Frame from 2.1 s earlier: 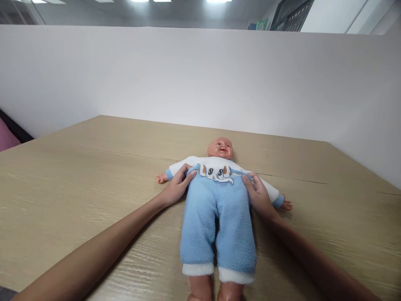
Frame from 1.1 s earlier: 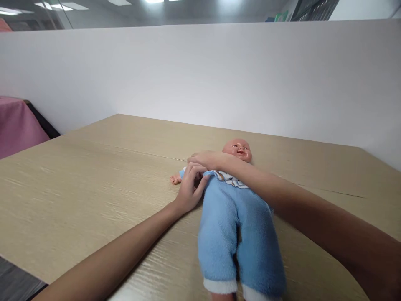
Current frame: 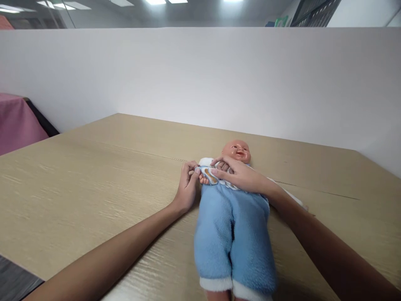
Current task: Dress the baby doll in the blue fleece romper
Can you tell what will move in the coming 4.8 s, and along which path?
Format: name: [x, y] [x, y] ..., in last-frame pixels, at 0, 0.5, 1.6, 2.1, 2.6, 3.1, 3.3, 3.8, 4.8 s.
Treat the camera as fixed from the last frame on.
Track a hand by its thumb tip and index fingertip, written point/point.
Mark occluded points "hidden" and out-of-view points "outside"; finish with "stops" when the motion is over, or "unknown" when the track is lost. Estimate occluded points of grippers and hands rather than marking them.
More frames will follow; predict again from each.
left hand: [199, 168]/[200, 170] [200, 165]/[196, 167] [213, 160]/[212, 162] unknown
right hand: [213, 173]/[211, 167] [216, 174]/[214, 165] [231, 169]/[226, 161] [231, 169]/[227, 161] [231, 169]/[228, 161] [232, 168]/[228, 160] [234, 174]/[229, 166] [231, 176]/[230, 166] [287, 213]/[292, 200]

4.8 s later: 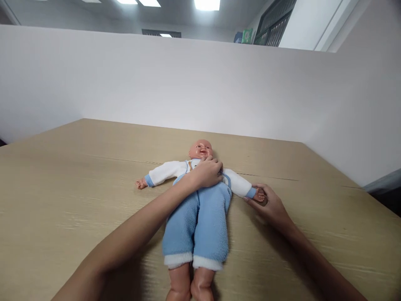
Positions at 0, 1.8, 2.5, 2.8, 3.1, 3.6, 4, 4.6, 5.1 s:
left hand: [223, 177]/[222, 172] [214, 160]/[214, 158] [214, 163]/[213, 161] [216, 166]/[214, 162] [213, 165]/[213, 161] [214, 160]/[210, 156] [182, 173]/[181, 174] [174, 177]/[176, 182] [176, 178]/[176, 181]

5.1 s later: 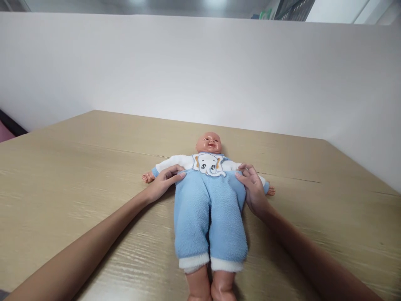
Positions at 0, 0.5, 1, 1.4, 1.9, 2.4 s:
blue fleece romper: [210, 206] [204, 205] [203, 205] [203, 205] [203, 205] [198, 207]
left hand: [185, 173]/[185, 176] [183, 167]/[183, 173] [185, 171]/[183, 176] [195, 165]/[195, 162] [242, 186]/[247, 170] [241, 160]/[239, 148]
right hand: [235, 175]/[241, 170] [229, 176]/[233, 173] [249, 186]/[250, 180] [257, 196]/[261, 182] [256, 188]/[261, 177] [239, 204]/[236, 190]

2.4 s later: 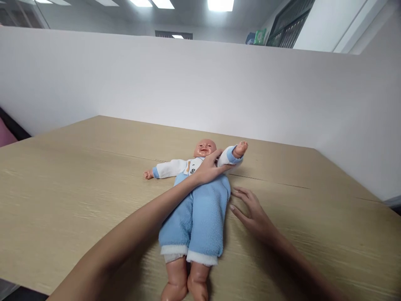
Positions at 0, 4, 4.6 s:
baby doll: [199, 189] [189, 177] [200, 188]
blue fleece romper: [195, 207] [180, 193] [195, 207]
left hand: [235, 166]/[233, 154] [188, 134]/[194, 136] [227, 155]/[226, 149]
right hand: [232, 206]/[231, 193] [220, 206]/[220, 203] [243, 183]/[231, 181]

